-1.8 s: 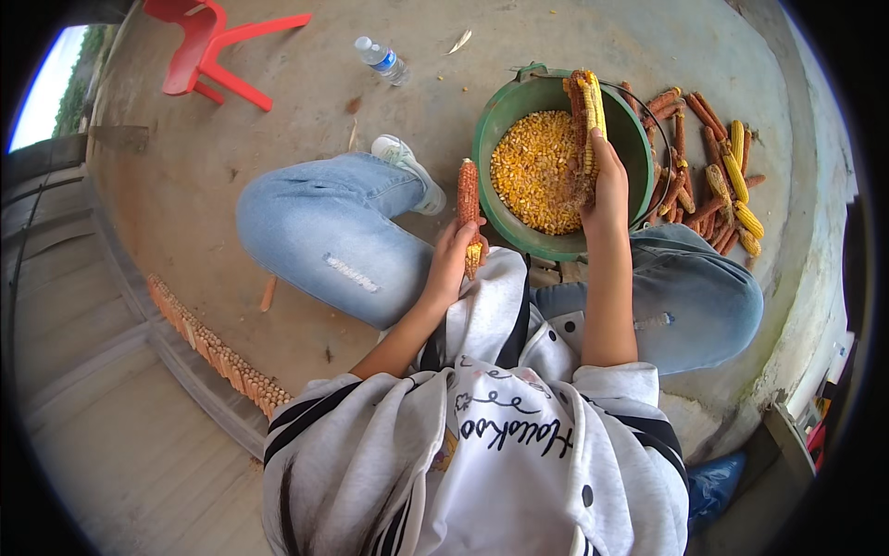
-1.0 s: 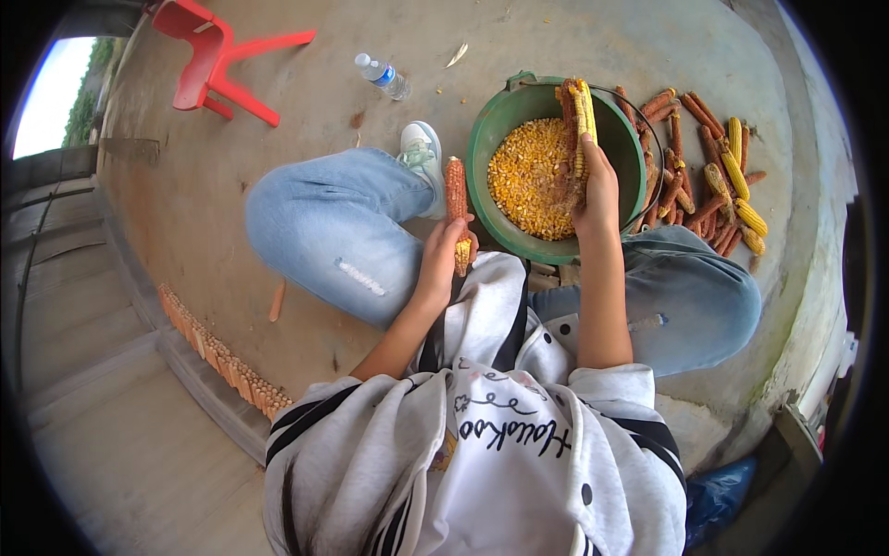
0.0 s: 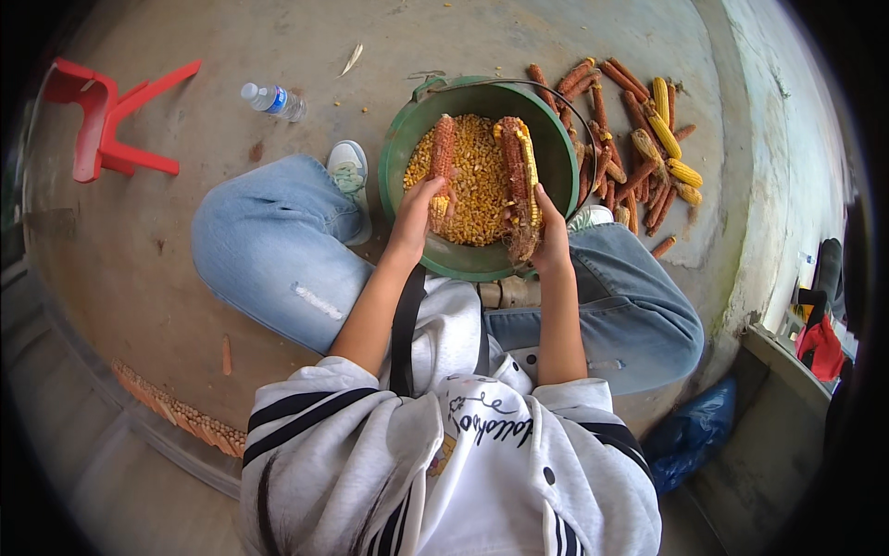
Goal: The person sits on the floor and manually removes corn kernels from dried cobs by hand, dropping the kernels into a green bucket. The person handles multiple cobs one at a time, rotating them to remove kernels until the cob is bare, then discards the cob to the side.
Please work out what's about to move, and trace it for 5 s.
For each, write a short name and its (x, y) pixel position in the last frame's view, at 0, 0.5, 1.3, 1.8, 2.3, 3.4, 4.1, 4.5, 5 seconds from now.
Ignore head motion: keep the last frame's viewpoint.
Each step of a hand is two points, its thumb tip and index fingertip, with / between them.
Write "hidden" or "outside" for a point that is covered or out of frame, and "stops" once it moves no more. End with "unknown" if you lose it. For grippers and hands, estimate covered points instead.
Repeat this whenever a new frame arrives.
bare reddish corn cob: (442, 171) (435, 170) (463, 204) (463, 191) (471, 198) (468, 206) (473, 199) (464, 212) (456, 207)
partly shelled yellow corn cob: (518, 186) (514, 186) (479, 194) (481, 198) (482, 199) (483, 202) (484, 201) (480, 204) (478, 207)
left hand: (438, 178)/(455, 173) (429, 180)/(447, 172) (465, 210)/(457, 188) (467, 191)/(460, 173) (474, 211)/(471, 188) (468, 213)/(464, 191) (475, 215)/(472, 189) (467, 224)/(462, 199) (461, 218)/(458, 197)
right hand: (538, 187)/(517, 188) (534, 187)/(509, 185) (473, 203)/(486, 190) (479, 203)/(487, 194) (478, 207)/(488, 197) (490, 204)/(483, 198) stops

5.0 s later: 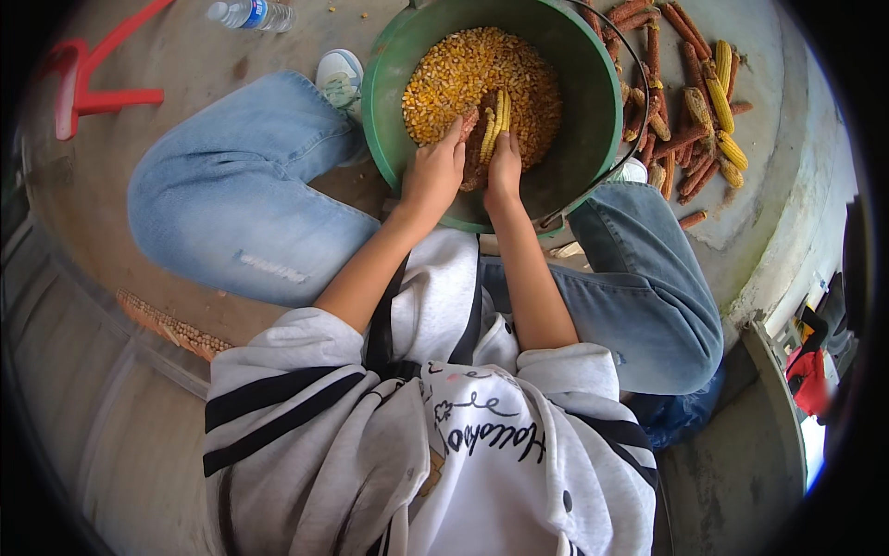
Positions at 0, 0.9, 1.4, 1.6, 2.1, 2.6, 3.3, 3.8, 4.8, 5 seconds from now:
bare reddish corn cob: (461, 135) (484, 151) (471, 128) (474, 134) (464, 126) (479, 153) (475, 162) (456, 145) (474, 181) (447, 154)
left hand: (466, 148)/(466, 122) (481, 170)/(485, 136) (472, 153)/(471, 122) (478, 152)/(479, 122) (465, 128)/(467, 101) (473, 170)/(478, 140) (467, 188)/(475, 153) (459, 170)/(460, 139) (462, 200)/(470, 168) (447, 180)/(450, 145)
right hand: (504, 132)/(500, 122) (504, 134)/(487, 127) (504, 132)/(490, 120) (500, 136)/(486, 122) (503, 130)/(485, 119) (506, 132)/(485, 127) (507, 133)/(483, 131) (507, 134)/(482, 127) stops

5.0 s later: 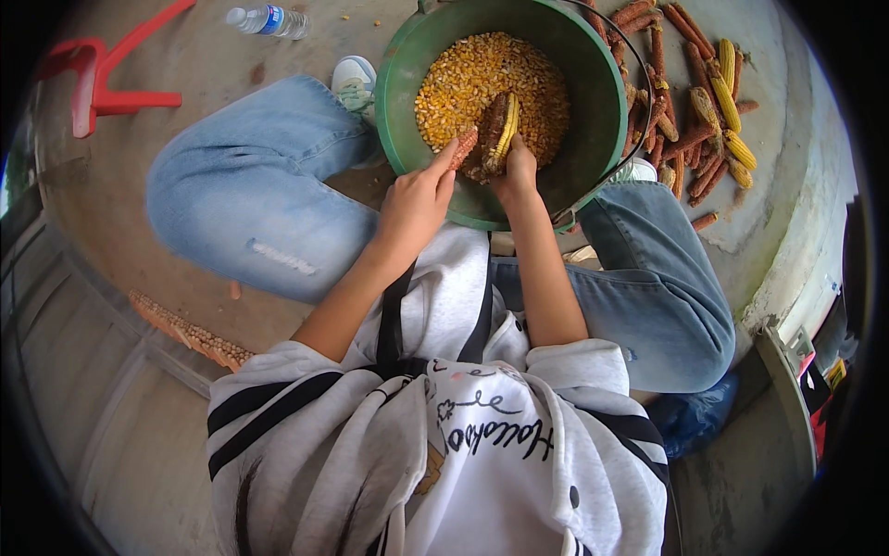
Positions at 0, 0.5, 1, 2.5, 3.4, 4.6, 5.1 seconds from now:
bare reddish corn cob: (458, 153) (484, 182) (480, 165) (478, 153) (461, 142) (451, 80) (466, 149)
partly shelled yellow corn cob: (497, 135) (499, 131) (499, 130) (497, 120) (494, 124) (548, 92) (501, 113)
left hand: (459, 178)/(462, 144) (476, 198)/(483, 165) (471, 184)/(475, 153) (469, 177)/(473, 145) (457, 167)/(459, 134) (448, 116)/(446, 82) (462, 170)/(467, 136)
right hand: (517, 133)/(492, 125) (516, 135)/(493, 130) (513, 133)/(491, 127) (505, 131)/(490, 127) (507, 125)/(489, 122) (575, 118)/(544, 96) (512, 123)/(495, 119)

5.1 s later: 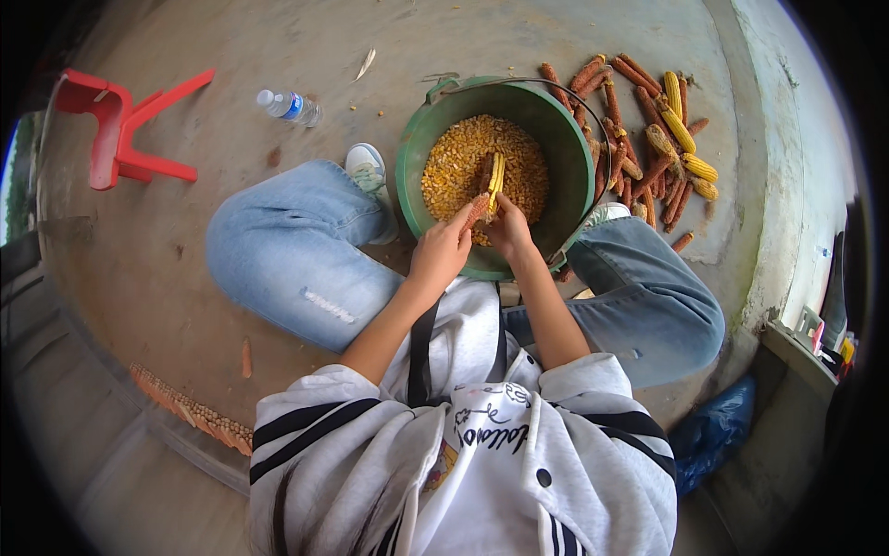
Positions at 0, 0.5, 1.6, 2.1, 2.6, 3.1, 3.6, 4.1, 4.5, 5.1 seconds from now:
bare reddish corn cob: (469, 215) (467, 220) (450, 192) (471, 211) (476, 194) (469, 205) (478, 202) (479, 198) (477, 186) (476, 196)
left hand: (468, 233)/(469, 205) (464, 237)/(469, 208) (453, 215)/(449, 185) (471, 224)/(470, 200) (477, 211)/(476, 187) (472, 221)/(473, 194) (477, 216)/(475, 189) (480, 210)/(479, 183) (479, 202)/(479, 176) (476, 213)/(477, 186)

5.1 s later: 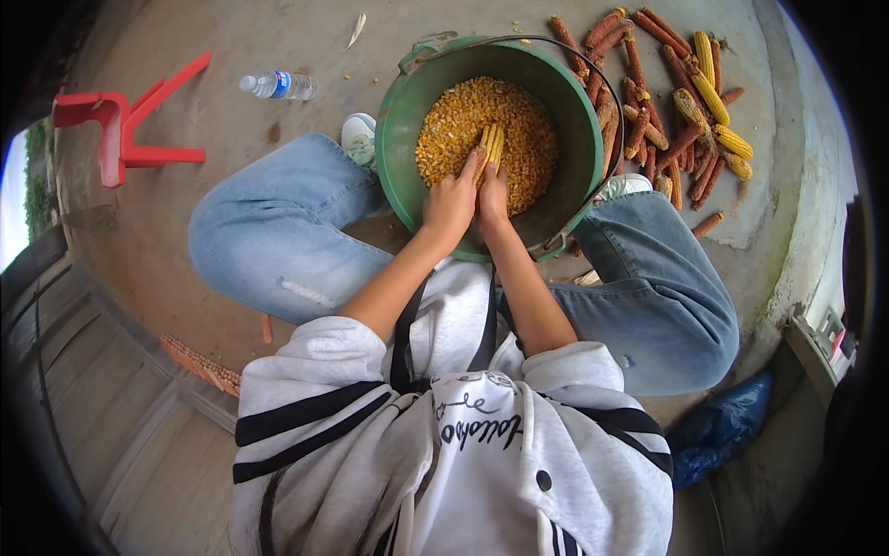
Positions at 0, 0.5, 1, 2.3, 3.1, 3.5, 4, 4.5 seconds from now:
bare reddish corn cob: (472, 165) (476, 161) (459, 166) (471, 152) (483, 141) (469, 150) (472, 136) (462, 143)
left hand: (472, 184)/(474, 154) (477, 176)/(478, 148) (461, 190)/(459, 163) (470, 167)/(474, 140) (479, 152)/(486, 133) (468, 160)/(475, 138) (474, 143)/(478, 122) (462, 153)/(465, 132)

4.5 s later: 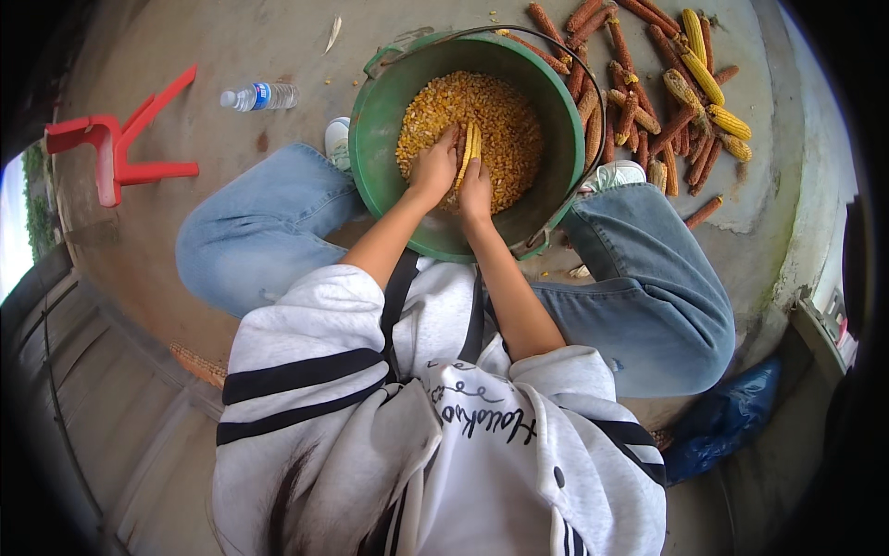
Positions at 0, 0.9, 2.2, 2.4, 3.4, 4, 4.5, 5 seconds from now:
bare reddish corn cob: (449, 140) (452, 154) (436, 161) (435, 161) (438, 143) (454, 147) (455, 145) (458, 170)
left hand: (449, 151)/(452, 130) (454, 160)/(455, 137) (440, 169)/(436, 142) (439, 169)/(434, 141) (445, 143)/(444, 123) (457, 157)/(455, 133) (458, 151)/(453, 129) (453, 193)/(452, 163)
right hand: (476, 158)/(470, 158) (468, 161)/(483, 155) (445, 169)/(475, 165) (445, 165)/(471, 164) (475, 154)/(454, 167) (478, 154)/(453, 163) stops

